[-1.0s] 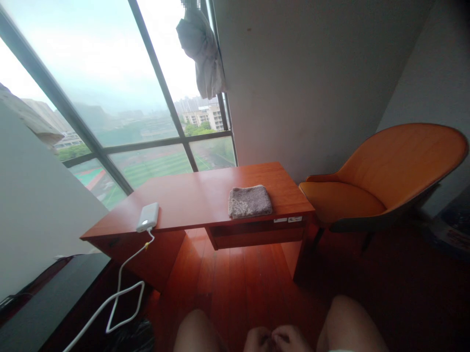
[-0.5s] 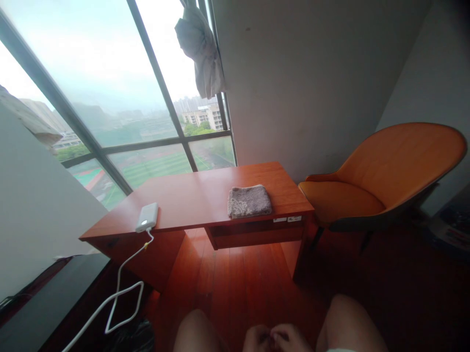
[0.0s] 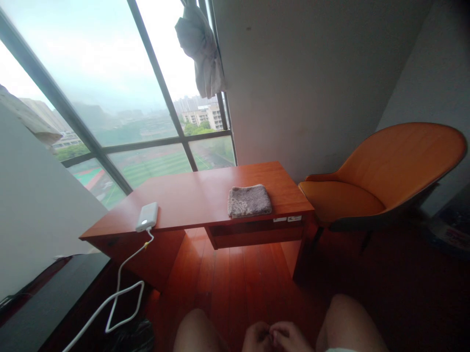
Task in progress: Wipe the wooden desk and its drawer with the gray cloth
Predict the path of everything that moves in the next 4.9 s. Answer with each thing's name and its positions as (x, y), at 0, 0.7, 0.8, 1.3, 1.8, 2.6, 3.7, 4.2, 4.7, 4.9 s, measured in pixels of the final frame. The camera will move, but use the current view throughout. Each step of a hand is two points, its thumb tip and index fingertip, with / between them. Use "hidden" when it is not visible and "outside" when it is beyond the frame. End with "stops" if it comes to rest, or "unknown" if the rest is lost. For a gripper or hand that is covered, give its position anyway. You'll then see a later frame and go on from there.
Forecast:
left hand: (272, 334)/(272, 328) (278, 331)/(278, 337) (278, 331)/(279, 338) (283, 339)/(280, 342) (281, 330)/(282, 337) (274, 328)/(272, 339) (277, 328)/(270, 334) (267, 214)/(264, 196) (264, 219)/(261, 198) (264, 219)/(260, 198)
right hand: (273, 333)/(270, 335) (274, 328)/(269, 333) (273, 329)/(269, 333) (272, 337)/(275, 337) (271, 331)/(275, 337) (271, 330)/(272, 343) (273, 333)/(273, 338) (283, 336)/(280, 333) unknown

